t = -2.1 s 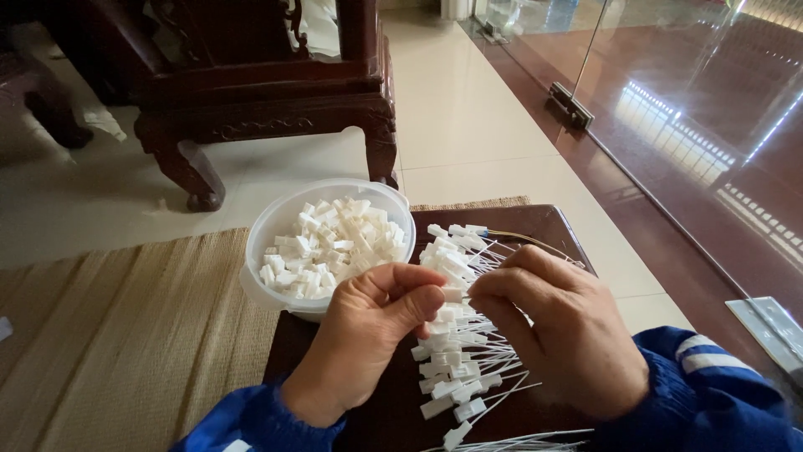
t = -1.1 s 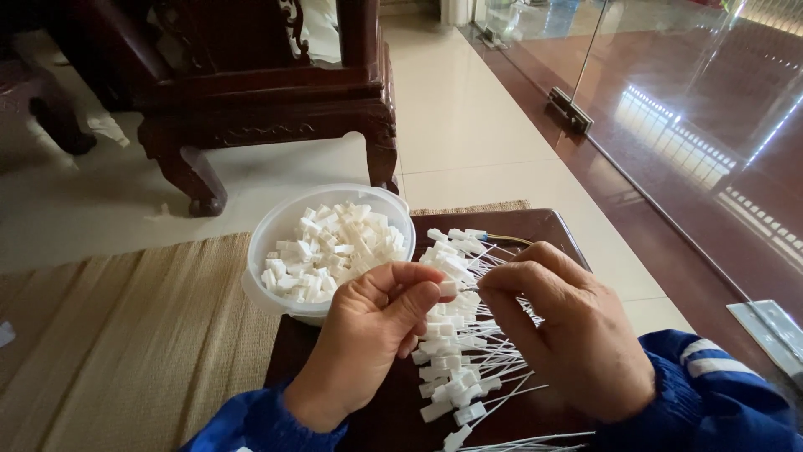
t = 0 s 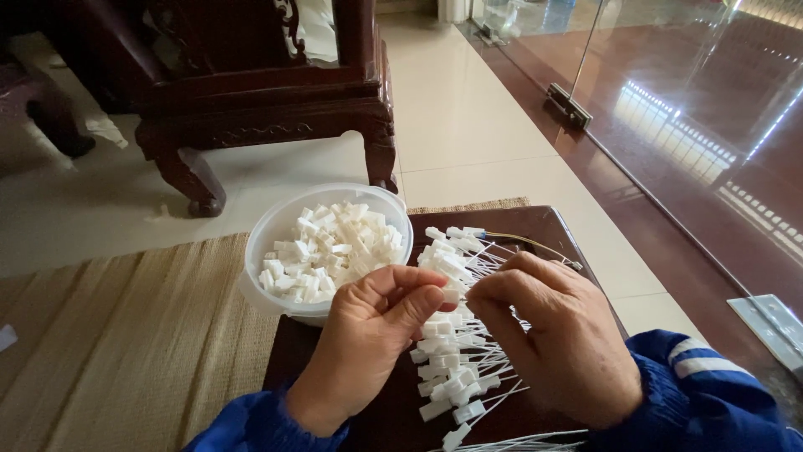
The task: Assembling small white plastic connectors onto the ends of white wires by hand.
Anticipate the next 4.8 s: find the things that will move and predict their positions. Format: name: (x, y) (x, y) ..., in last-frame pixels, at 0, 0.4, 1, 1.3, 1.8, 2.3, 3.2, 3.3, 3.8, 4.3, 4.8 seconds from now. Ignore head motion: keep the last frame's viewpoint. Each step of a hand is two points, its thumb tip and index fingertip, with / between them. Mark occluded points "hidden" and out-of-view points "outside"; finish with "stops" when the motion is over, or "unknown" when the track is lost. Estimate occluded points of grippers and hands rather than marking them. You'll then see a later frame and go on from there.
small white plastic connector: hidden hidden hidden hidden hidden hidden (410, 243) (417, 261) (428, 272) stops
left hand: (443, 293)/(446, 287) (441, 292)/(445, 286) (396, 267)/(410, 250) (319, 261)/(321, 237) (352, 259)/(351, 256) (352, 258)/(351, 254) (405, 258)/(414, 245) (412, 269)/(425, 255) (426, 284)/(440, 273) stops
right hand: (472, 295)/(475, 302) (470, 296)/(475, 293) (465, 292)/(468, 300) (450, 320)/(449, 306) (485, 433)/(482, 426) outside/(469, 435) (469, 308)/(459, 303) (473, 300)/(466, 301) (473, 302)/(458, 290) (466, 308)/(460, 300) (470, 300)/(466, 296)

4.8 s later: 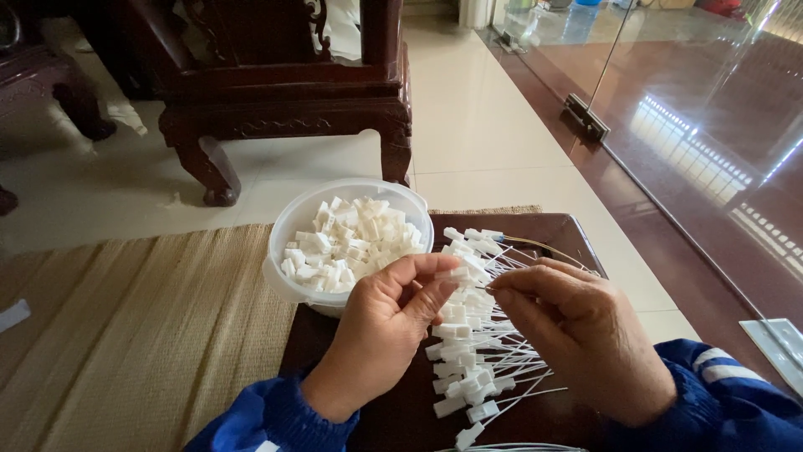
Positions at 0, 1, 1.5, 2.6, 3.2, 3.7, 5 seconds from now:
small white plastic connector: (455, 274) (453, 281) (465, 296) (468, 297) (471, 268) hidden hidden
left hand: (454, 283)/(462, 269) (439, 270)/(463, 278) (452, 283)/(471, 287) (456, 286)/(465, 291) (415, 256)/(422, 242) (382, 276)/(377, 256) (387, 258)/(381, 260)
right hand: (498, 299)/(493, 295) (506, 291)/(505, 298) (490, 300)/(494, 299) (491, 300)/(496, 304) (481, 297)/(483, 298) (470, 373)/(479, 360) (484, 367)/(459, 351)

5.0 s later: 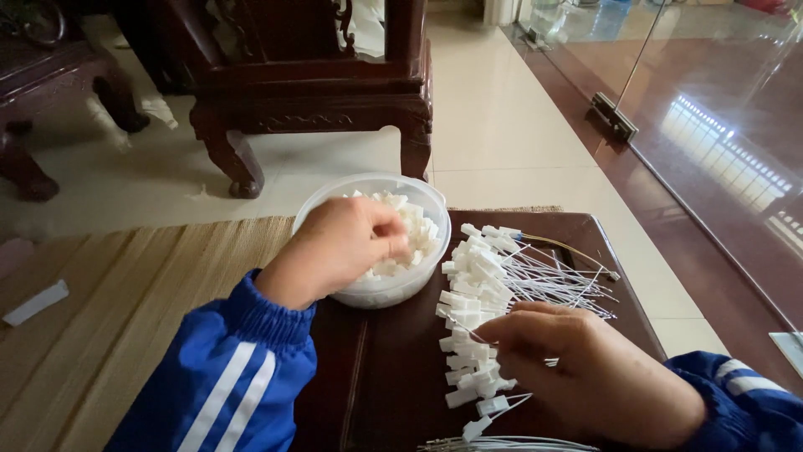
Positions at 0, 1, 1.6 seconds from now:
thin white wire: (462, 326) (494, 287) (502, 282)
left hand: (407, 249)/(401, 251) (471, 271)/(478, 259) (472, 271)/(481, 261)
right hand: (499, 359)/(475, 342) (513, 304)/(502, 293) (513, 295)/(507, 286)

